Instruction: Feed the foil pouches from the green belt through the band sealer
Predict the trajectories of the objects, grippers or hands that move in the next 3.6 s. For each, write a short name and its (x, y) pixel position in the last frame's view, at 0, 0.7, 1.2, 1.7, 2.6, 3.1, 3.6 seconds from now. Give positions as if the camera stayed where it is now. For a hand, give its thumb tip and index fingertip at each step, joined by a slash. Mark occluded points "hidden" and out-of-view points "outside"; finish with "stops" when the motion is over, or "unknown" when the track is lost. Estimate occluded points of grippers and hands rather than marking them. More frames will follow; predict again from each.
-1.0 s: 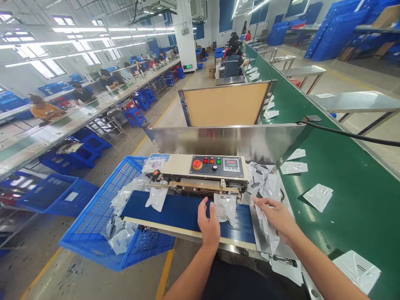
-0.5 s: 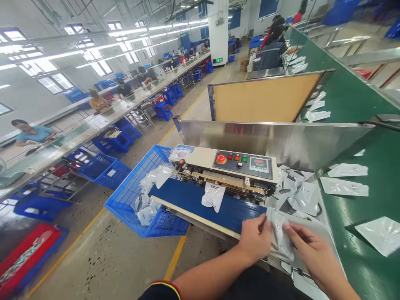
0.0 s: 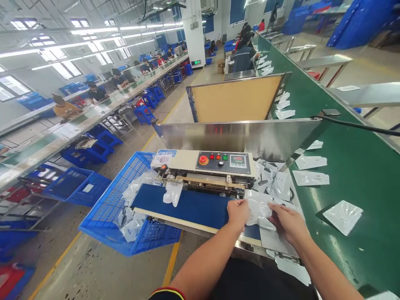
white foil pouch: (259, 208) (221, 193) (197, 190) (197, 190) hidden hidden hidden
white foil pouch: hidden outside outside (370, 259) (273, 217) stops
white foil pouch: (343, 217) (343, 217) outside (366, 248) (276, 231) (276, 231) (261, 213)
white foil pouch: (311, 178) (311, 178) (311, 178) (371, 231) (261, 204) (224, 199) (224, 199)
left hand: (251, 197)/(249, 208) (213, 190)/(211, 188) (231, 198)/(230, 198) (202, 218)/(201, 218) (252, 198)/(246, 213) (246, 213)/(241, 204) (252, 201)/(247, 219)
right hand: (264, 202)/(269, 206) outside outside (365, 232)/(369, 239) unknown

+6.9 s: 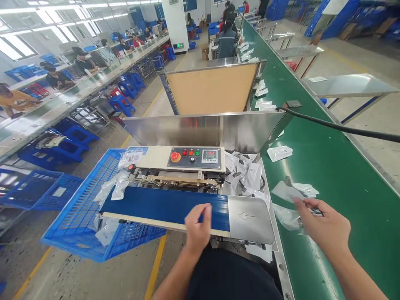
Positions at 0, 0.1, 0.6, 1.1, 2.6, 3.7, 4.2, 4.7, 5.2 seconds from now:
white foil pouch: (287, 193) (267, 201) (231, 204) (199, 200) (112, 187) hidden hidden hidden hidden
white foil pouch: (288, 216) (269, 218) (103, 190) (103, 190) (103, 190) (103, 190) (103, 190) hidden hidden
white foil pouch: (291, 218) (274, 222) (218, 244) (218, 244) (205, 220) (229, 207) (204, 198) (177, 194) (152, 192)
white foil pouch: hidden hidden (299, 279) (299, 279) (299, 279) (299, 279) (299, 279) (301, 232) (301, 220)
white foil pouch: hidden hidden (267, 203) (267, 203) (267, 203) (267, 203) (267, 203) (267, 203) (306, 204)
left hand: (208, 208)/(211, 205) (226, 207)/(226, 201) (226, 196)/(220, 212) (198, 200)/(191, 192) (222, 222)/(220, 208) (226, 194)/(225, 206) (197, 187)/(199, 191) (172, 201)/(173, 200) (192, 219)/(193, 217)
right hand: (292, 199)/(298, 205) (277, 201)/(285, 207) (242, 202)/(253, 212) (224, 193)/(231, 199) (223, 191)/(225, 189) (241, 199)/(245, 209) (234, 192)/(236, 200) unknown

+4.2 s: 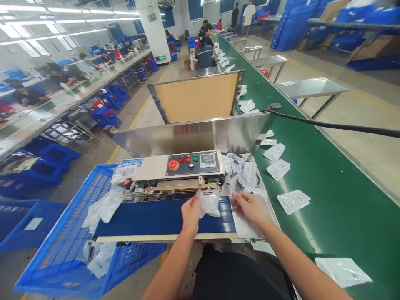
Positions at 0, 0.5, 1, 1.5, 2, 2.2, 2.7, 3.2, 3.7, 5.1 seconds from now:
white foil pouch: (209, 203) (180, 203) (154, 205) (154, 205) hidden hidden hidden hidden hidden hidden
white foil pouch: (342, 272) (307, 221) (299, 210) (252, 225) (252, 225) (252, 225) (231, 212) (216, 202) (182, 204) (182, 204)
white foil pouch: (293, 201) (293, 201) (306, 192) (238, 217) (218, 205) (206, 206) (175, 207) (175, 207) (175, 207) hidden
white foil pouch: hidden hidden hidden hidden hidden (246, 177) (246, 177) (246, 177) (247, 176) (185, 202)
white foil pouch: (278, 169) (278, 169) (278, 169) (278, 169) (278, 169) (278, 169) (278, 169) (278, 169) (278, 169) (332, 259)
left hand: (199, 193)/(200, 197) (175, 212)/(176, 211) (199, 226)/(199, 225) (231, 201)/(235, 216) (217, 191)/(217, 206) (197, 200)/(201, 201) (221, 204)/(226, 218) (207, 194)/(211, 205) (196, 210)/(201, 207) (187, 207)/(189, 205)

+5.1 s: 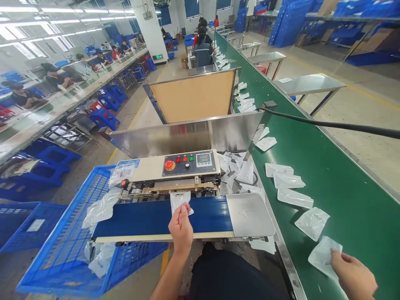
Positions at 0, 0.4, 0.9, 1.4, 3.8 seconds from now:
white foil pouch: (181, 203) (155, 207) (155, 207) (155, 207) hidden
white foil pouch: (325, 255) (252, 216) (219, 205) (198, 216) hidden
left hand: (183, 207)/(186, 205) (247, 210)/(248, 206) (215, 194)/(213, 210) (196, 207)/(197, 220) (225, 213)/(225, 209)
right hand: (330, 241)/(340, 249) (260, 209)/(260, 209) (226, 190)/(232, 200) (252, 208)/(252, 215) (312, 214)/(318, 220)

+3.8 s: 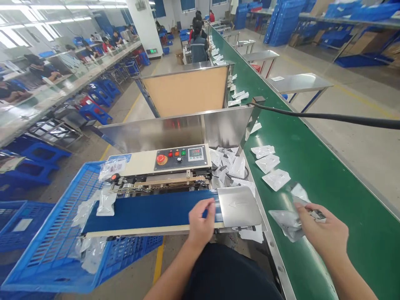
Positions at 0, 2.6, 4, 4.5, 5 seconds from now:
white foil pouch: (294, 212) (136, 203) (136, 203) hidden hidden
white foil pouch: (289, 223) (209, 202) (179, 194) (150, 202) (150, 202)
white foil pouch: hidden hidden hidden (329, 288) (309, 246)
white foil pouch: hidden (304, 238) (304, 238) (328, 272) (304, 235)
white foil pouch: hidden (289, 209) (289, 209) (289, 209) (310, 222)
left hand: (214, 204)/(215, 201) (209, 200)/(216, 200) (168, 193)/(166, 188) (194, 194)/(196, 191) (195, 208)/(198, 206)
right hand: (295, 204)/(300, 209) (222, 189)/(217, 184) unknown

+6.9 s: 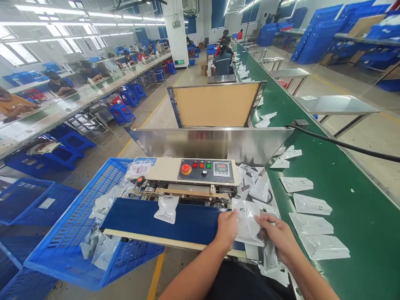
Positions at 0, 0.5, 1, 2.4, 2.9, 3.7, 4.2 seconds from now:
white foil pouch: (270, 254) (270, 254) (243, 223) (205, 207) (181, 211) (181, 211) hidden
white foil pouch: (248, 222) (221, 216) (186, 213) hidden hidden hidden hidden
white foil pouch: hidden hidden hidden outside outside (320, 273) (264, 241)
white foil pouch: hidden hidden hidden outside (343, 293) (318, 248) (241, 219)
left hand: (239, 206)/(239, 221) (214, 202)/(219, 213) unknown
right hand: (253, 215)/(255, 222) (227, 208)/(231, 215) (248, 208)/(242, 200) outside unknown

